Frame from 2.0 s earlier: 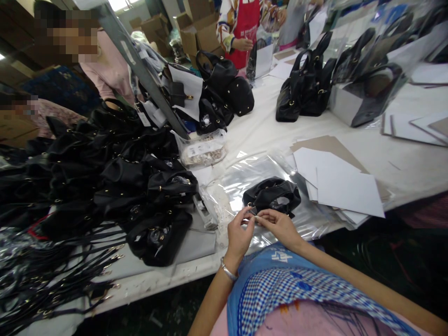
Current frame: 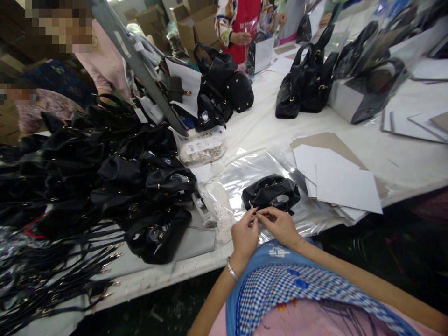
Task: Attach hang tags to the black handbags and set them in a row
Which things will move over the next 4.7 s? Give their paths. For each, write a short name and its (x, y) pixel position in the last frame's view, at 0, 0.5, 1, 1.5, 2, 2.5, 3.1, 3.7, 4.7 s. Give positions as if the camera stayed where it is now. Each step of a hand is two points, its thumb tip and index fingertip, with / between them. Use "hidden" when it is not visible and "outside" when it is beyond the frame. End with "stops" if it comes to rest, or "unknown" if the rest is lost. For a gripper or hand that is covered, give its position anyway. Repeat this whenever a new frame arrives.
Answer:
small hang tag with string: (255, 215) (255, 215) (255, 216) (255, 216) (255, 216) (260, 216) (260, 214) (267, 219) (283, 193)
left hand: (256, 219)/(256, 208) (257, 216)/(252, 208) (255, 216)/(249, 208) (255, 216)/(251, 207) (255, 218)/(253, 210) (258, 219)/(255, 207) (254, 209)/(253, 204) (261, 211)/(262, 215) (275, 195)/(277, 186)
right hand: (259, 215)/(256, 214) (261, 213)/(259, 212) (260, 215)/(258, 214) (259, 216)/(257, 215) (258, 216)/(256, 215) (267, 214)/(265, 214) (289, 219)/(283, 220) (276, 235)/(270, 216) (289, 198)/(288, 189)

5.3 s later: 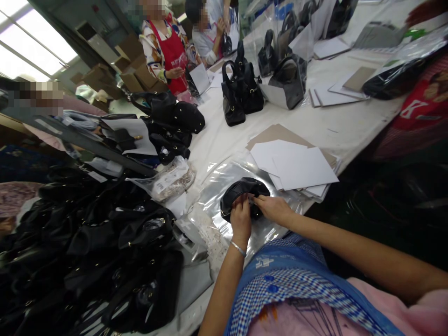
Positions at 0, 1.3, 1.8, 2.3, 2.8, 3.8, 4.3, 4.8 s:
black handbag: (244, 198) (245, 196) (246, 194) (244, 195) (238, 194) (239, 197) (240, 193) (238, 190)
left hand: (247, 206)/(245, 193) (245, 204)/(249, 193) (250, 201)/(254, 192) (247, 209)/(252, 201) (214, 208)/(221, 208) (226, 187)/(229, 190) (226, 190)/(230, 192) (232, 194)/(227, 187)
right hand: (259, 204)/(252, 200) (258, 194)/(260, 190) (259, 193)/(258, 191) (260, 213)/(250, 210) (250, 209)/(240, 204) (237, 203)/(232, 201) (239, 195)/(236, 197) (234, 193)/(235, 190)

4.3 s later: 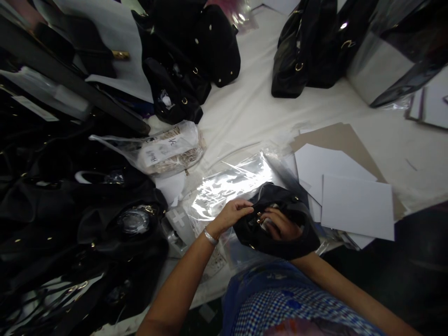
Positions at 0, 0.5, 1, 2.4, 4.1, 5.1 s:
black handbag: (275, 223) (277, 223) (279, 223) (267, 217) (281, 223) (285, 228)
left hand: (255, 210)/(256, 210) (264, 223)/(256, 205) (268, 223)/(262, 211) (259, 218)/(252, 210) (262, 220)/(259, 218) (271, 235)/(266, 234)
right hand: (269, 222)/(263, 220) (265, 220)/(266, 213) (269, 222)/(268, 214) (263, 230)/(258, 227) (278, 235)/(270, 226) unknown

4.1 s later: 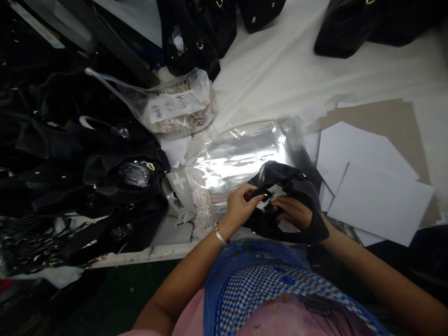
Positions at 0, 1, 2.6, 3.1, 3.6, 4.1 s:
black handbag: (283, 203) (286, 209) (297, 211) stops
left hand: (264, 196)/(261, 194) (269, 213)/(264, 211) (278, 217)/(277, 214) (276, 217)/(273, 212) (275, 218)/(272, 214) (276, 219)/(271, 216)

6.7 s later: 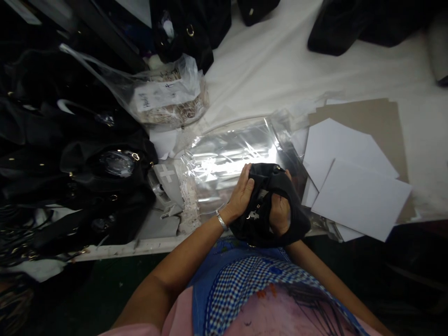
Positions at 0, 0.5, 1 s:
black handbag: (268, 205) (280, 202) (251, 185)
left hand: (251, 179)/(252, 164) (264, 169)/(263, 151) (273, 201)/(281, 201)

